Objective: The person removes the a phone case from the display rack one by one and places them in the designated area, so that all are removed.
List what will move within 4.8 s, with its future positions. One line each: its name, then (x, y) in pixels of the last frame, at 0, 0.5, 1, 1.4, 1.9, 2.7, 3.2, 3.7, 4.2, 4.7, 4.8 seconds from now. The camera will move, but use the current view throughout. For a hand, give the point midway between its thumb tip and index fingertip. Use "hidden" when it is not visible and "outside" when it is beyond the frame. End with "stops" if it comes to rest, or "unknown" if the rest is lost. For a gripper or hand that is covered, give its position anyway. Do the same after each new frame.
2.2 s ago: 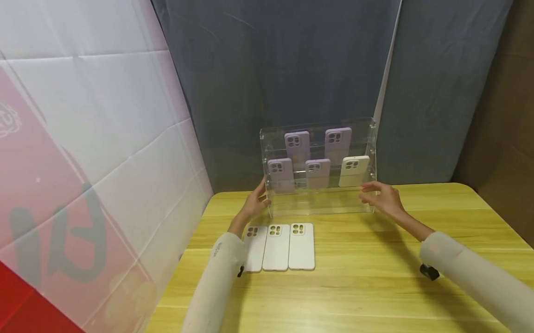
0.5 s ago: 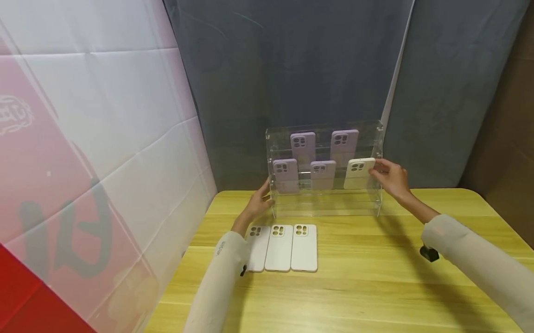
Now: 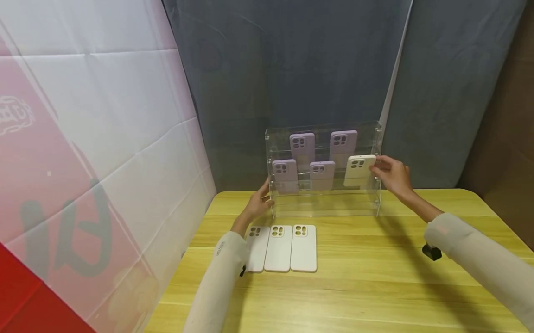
white phone case: (360, 170) (357, 167) (357, 165) (358, 164) (357, 170) (349, 193) (342, 211) (339, 221) (335, 230) (332, 239) (331, 240)
right hand: (359, 163) (357, 160) (358, 159) (359, 159) (358, 165) (350, 177) (341, 193) (337, 203) (333, 210) (330, 218) (329, 220)

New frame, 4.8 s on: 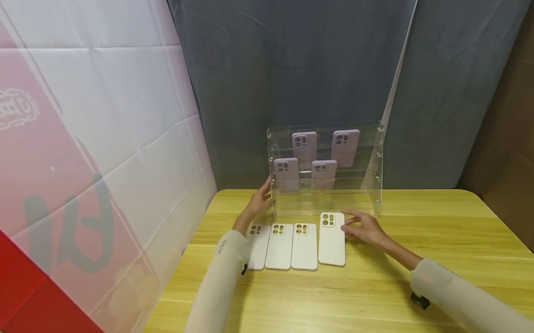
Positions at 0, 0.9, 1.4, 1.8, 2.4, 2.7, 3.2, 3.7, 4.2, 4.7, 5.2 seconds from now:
right hand: (330, 219) (326, 227) (326, 227) (326, 229) (327, 224) (328, 215) (329, 199) (329, 186) (329, 175) (325, 169) (324, 168)

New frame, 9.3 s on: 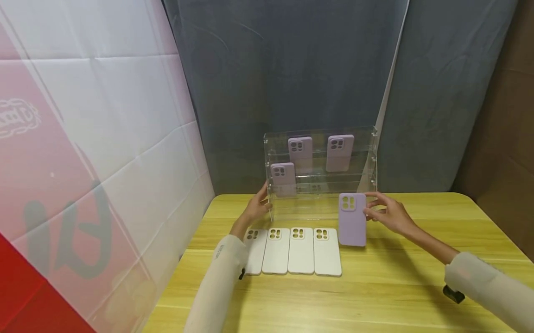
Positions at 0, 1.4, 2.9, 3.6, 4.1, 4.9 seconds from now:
purple phone case: (352, 219) (353, 247) stops
right hand: (352, 202) (347, 227) (341, 216) (326, 196) (312, 185) (294, 175)

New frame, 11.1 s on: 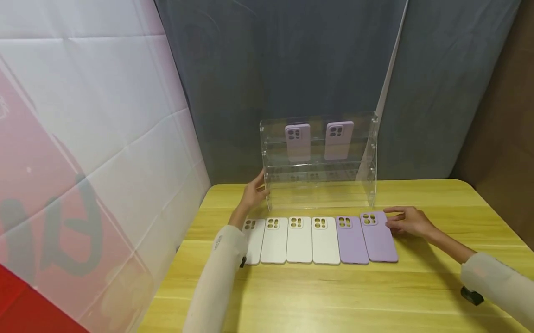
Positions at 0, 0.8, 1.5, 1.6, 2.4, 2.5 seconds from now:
right hand: (372, 218) (372, 222) (363, 200) (361, 196) (351, 163) (348, 159)

